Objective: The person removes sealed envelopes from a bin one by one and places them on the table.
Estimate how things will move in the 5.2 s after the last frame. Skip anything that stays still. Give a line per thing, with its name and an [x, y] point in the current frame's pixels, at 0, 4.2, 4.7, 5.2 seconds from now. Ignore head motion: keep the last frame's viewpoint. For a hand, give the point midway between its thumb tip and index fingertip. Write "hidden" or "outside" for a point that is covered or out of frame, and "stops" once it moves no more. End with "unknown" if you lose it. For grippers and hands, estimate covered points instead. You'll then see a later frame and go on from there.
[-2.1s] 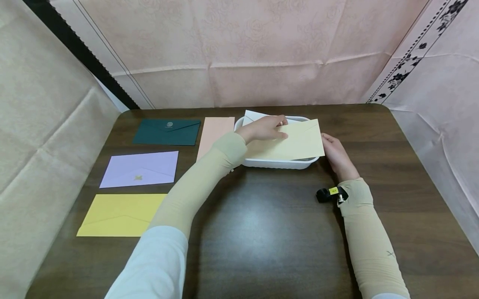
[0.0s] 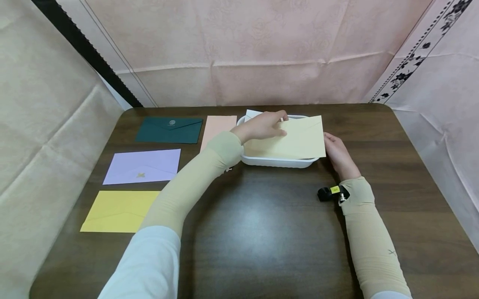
cream envelope: [285, 139] [295, 141] [293, 144] [280, 153]
left hand: [286, 128] [290, 138] [284, 139] [269, 149]

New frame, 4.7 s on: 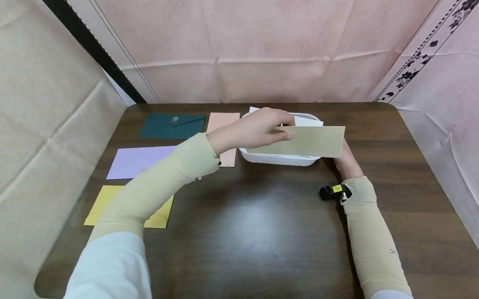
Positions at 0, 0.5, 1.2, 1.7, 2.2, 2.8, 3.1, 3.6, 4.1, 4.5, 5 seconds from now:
cream envelope: [296, 141] [284, 150] [256, 168] [247, 183] [242, 189] [233, 197] [230, 201] [228, 202] [230, 197] [232, 195] [229, 193]
left hand: [287, 136] [273, 146] [252, 165] [245, 180] [240, 187] [232, 193] [230, 196] [231, 196] [234, 187] [236, 182] [233, 178]

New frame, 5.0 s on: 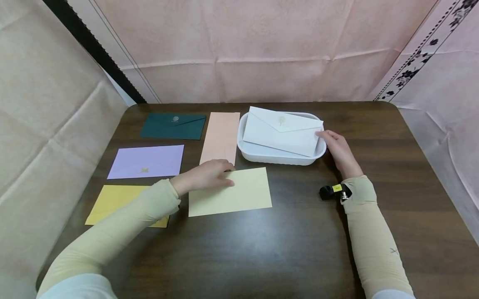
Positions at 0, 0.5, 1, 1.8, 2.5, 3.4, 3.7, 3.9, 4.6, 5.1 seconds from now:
left hand: [233, 178] [232, 176] [231, 175] [225, 179] [223, 180] [233, 139] [251, 129] [265, 122] [296, 116] [300, 116]

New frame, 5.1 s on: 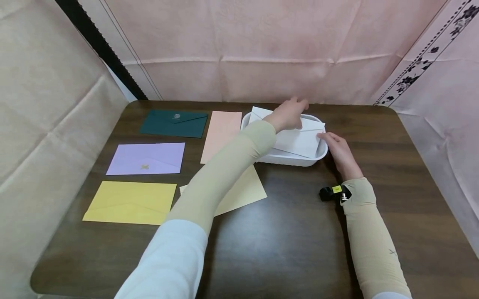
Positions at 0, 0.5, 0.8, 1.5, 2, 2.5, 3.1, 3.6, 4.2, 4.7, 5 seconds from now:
white envelope: [285, 134] [283, 136] [283, 137] [283, 137] [284, 134] [284, 131] [284, 120] [287, 114] [291, 118] [303, 137] [303, 157]
left hand: [303, 118] [299, 128] [298, 129] [299, 129] [301, 127] [302, 122] [299, 108] [302, 97] [307, 101] [317, 119] [318, 138]

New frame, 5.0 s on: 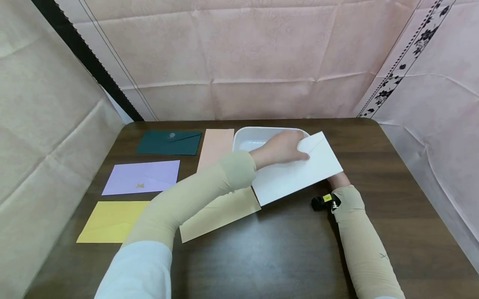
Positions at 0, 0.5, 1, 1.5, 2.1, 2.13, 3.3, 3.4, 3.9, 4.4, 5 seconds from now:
white envelope: [293, 168] [287, 194] [284, 204] [279, 222] [278, 227] [277, 227] [276, 230] [277, 231] stops
left hand: [305, 150] [297, 174] [293, 181] [284, 195] [279, 199] [279, 199] [273, 199] [273, 199] [272, 204] [271, 208] [268, 208]

